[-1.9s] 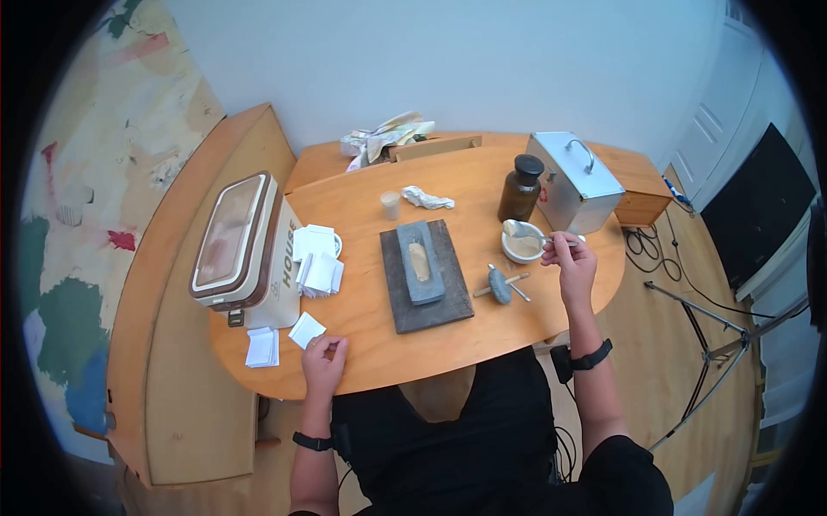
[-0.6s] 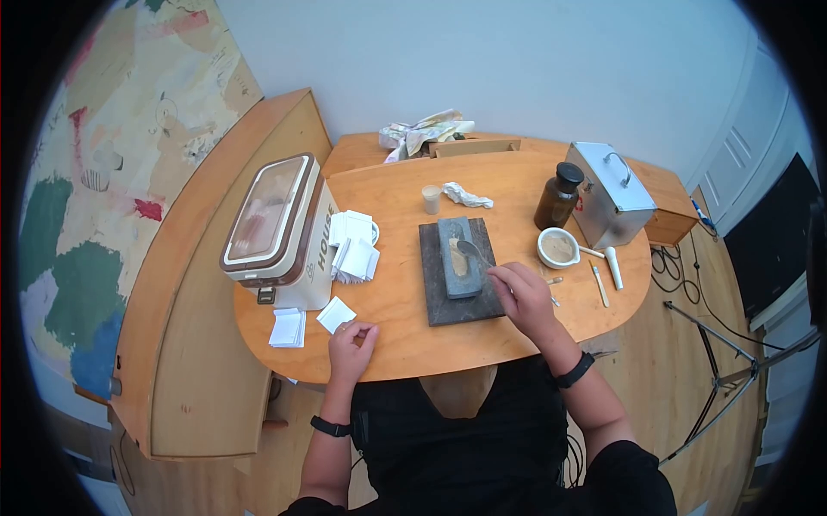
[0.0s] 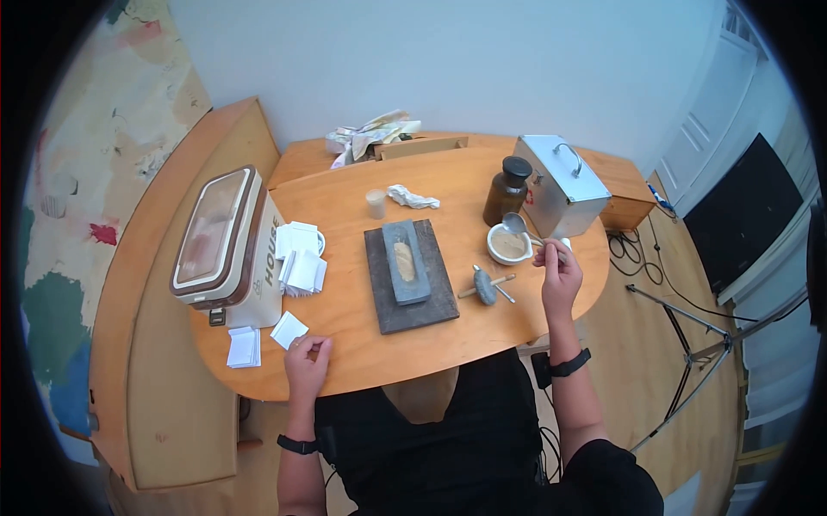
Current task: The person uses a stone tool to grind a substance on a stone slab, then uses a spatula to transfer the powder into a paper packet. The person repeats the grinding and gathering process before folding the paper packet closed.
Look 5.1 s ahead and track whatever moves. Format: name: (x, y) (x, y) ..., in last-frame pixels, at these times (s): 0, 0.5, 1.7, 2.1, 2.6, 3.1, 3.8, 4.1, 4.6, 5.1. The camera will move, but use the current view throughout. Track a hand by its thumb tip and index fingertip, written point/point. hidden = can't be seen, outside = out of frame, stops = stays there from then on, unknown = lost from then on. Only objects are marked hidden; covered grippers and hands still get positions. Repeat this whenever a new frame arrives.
metal spoon: (526, 232) (527, 242) (531, 249) stops
stone grinding wheel with wooden axle: (485, 286) (485, 286) (485, 286) (486, 287) (491, 290) (454, 260) (403, 250) (403, 246) (397, 235) (407, 259)
left hand: (328, 342)/(324, 343) (328, 342)/(323, 343) (326, 341)/(321, 346) (321, 339)/(320, 336) (324, 340)/(320, 342) (349, 323)/(343, 313) (382, 260)/(381, 252) (382, 254)/(382, 248) (377, 246)/(373, 242) (379, 277)/(378, 269)
right hand: (546, 247)/(541, 244) (535, 253)/(534, 247) (535, 286)/(538, 279) (502, 271)/(505, 281) (509, 277)/(512, 298) (479, 240)/(484, 266) (425, 233)/(432, 258) (420, 237)/(433, 257) (419, 234)/(423, 232) (432, 258)/(432, 255)

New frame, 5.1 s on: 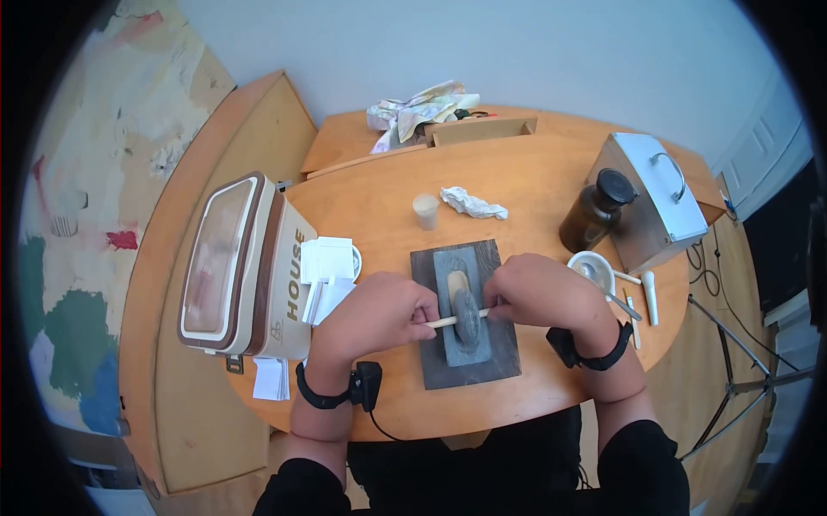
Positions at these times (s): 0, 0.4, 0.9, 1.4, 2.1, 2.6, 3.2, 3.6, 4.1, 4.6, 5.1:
stone grinding wheel with wooden axle: (467, 319) (462, 280) (462, 268) (458, 277) (461, 275) (461, 319) (459, 296) (459, 297) (459, 305) (455, 276) (462, 313)
left hand: (428, 337)/(427, 324) (425, 292)/(423, 278) (422, 279)/(425, 267) (422, 287)/(420, 278) (438, 289)/(432, 281) (436, 334)/(432, 323) (434, 311)/(427, 301) (432, 316)/(427, 305) (430, 316)/(423, 305) (425, 291)/(418, 282) (430, 332)/(426, 319)
right hand: (498, 313)/(499, 306) (489, 280)/(496, 277) (487, 270)/(491, 265) (486, 277)/(489, 271) (499, 273)/(501, 267) (503, 316)/(502, 307) (497, 293)/(500, 287) (495, 296)/(498, 290) (495, 307)/(496, 298) (487, 277)/(490, 269) (495, 314)/(497, 306)

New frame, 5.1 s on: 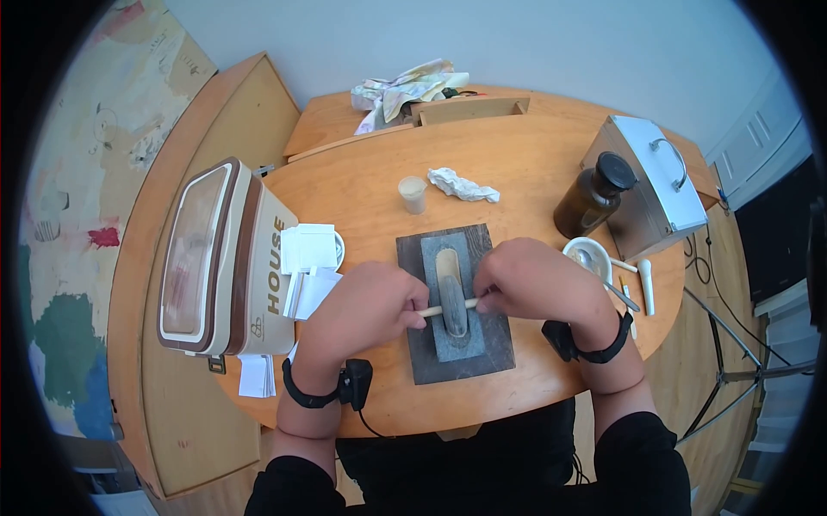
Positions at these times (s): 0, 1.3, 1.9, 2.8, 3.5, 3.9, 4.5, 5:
stone grinding wheel with wooden axle: (454, 306) (446, 268) (445, 273) (446, 267) (450, 281) (449, 265) (448, 246) (414, 270)
thin metal spatula: (544, 303) (544, 303) hidden hidden hidden hidden hidden (562, 319)
left hand: (419, 325)/(414, 312) (419, 281)/(411, 270) (419, 290)/(412, 278) (419, 282)/(410, 269) (423, 305)/(417, 293) (419, 281)/(413, 270) (424, 254)/(419, 254) (398, 280)/(405, 280)
right hand: (489, 306)/(490, 297) (485, 271)/(488, 264) (484, 282)/(489, 274) (483, 269)/(487, 263) (489, 283)/(493, 277) (487, 271)/(492, 264) (513, 267)/(514, 250) (570, 338)/(578, 337)

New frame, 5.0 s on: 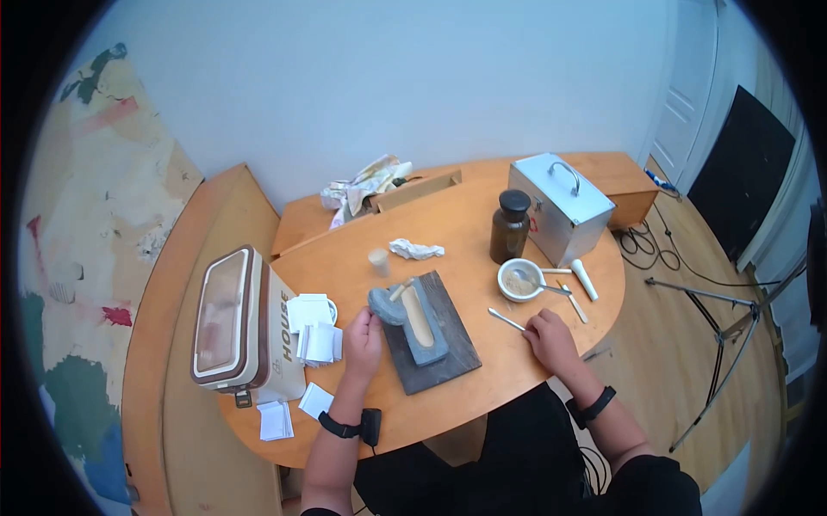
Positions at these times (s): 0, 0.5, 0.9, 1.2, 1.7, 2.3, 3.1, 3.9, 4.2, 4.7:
stone grinding wheel with wooden axle: (386, 306) (398, 308) (398, 309) (407, 315) (384, 310) stops
thin metal spatula: (512, 322) (504, 321) (480, 331) (446, 332) (445, 285) (423, 295) (417, 297) (424, 309) stops
left hand: (376, 313)/(382, 315) (388, 316)/(399, 317) (390, 318)/(399, 323) (396, 322)/(404, 326) (377, 319)/(388, 316) stops
right hand: (523, 335)/(530, 332) (519, 333)/(520, 334) (502, 336)/(494, 332) (469, 330)/(465, 327) (462, 289)/(459, 283) (446, 307)/(438, 298) (431, 307)/(428, 301) (440, 323)/(436, 316) (439, 317)/(434, 313) (439, 315)/(440, 312)

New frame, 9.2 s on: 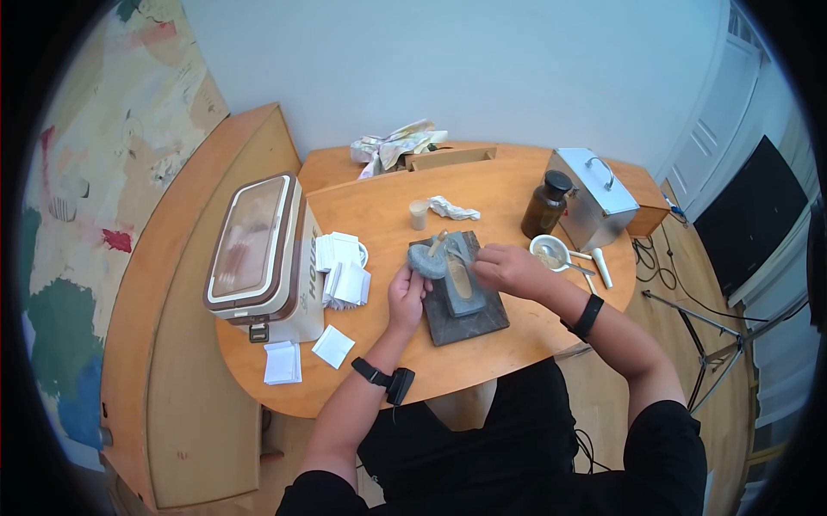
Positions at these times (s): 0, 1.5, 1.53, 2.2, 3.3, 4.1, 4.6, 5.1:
thin metal spatula: (467, 259) (478, 295) (478, 295) (470, 291) (477, 280) (487, 293) stops
right hand: (482, 276)/(478, 269) (498, 302)/(494, 296) (497, 303)/(493, 296) (491, 305)/(487, 299) (489, 288)/(484, 281) (496, 307)/(494, 298) (497, 317)/(492, 306) (496, 315)/(492, 303)

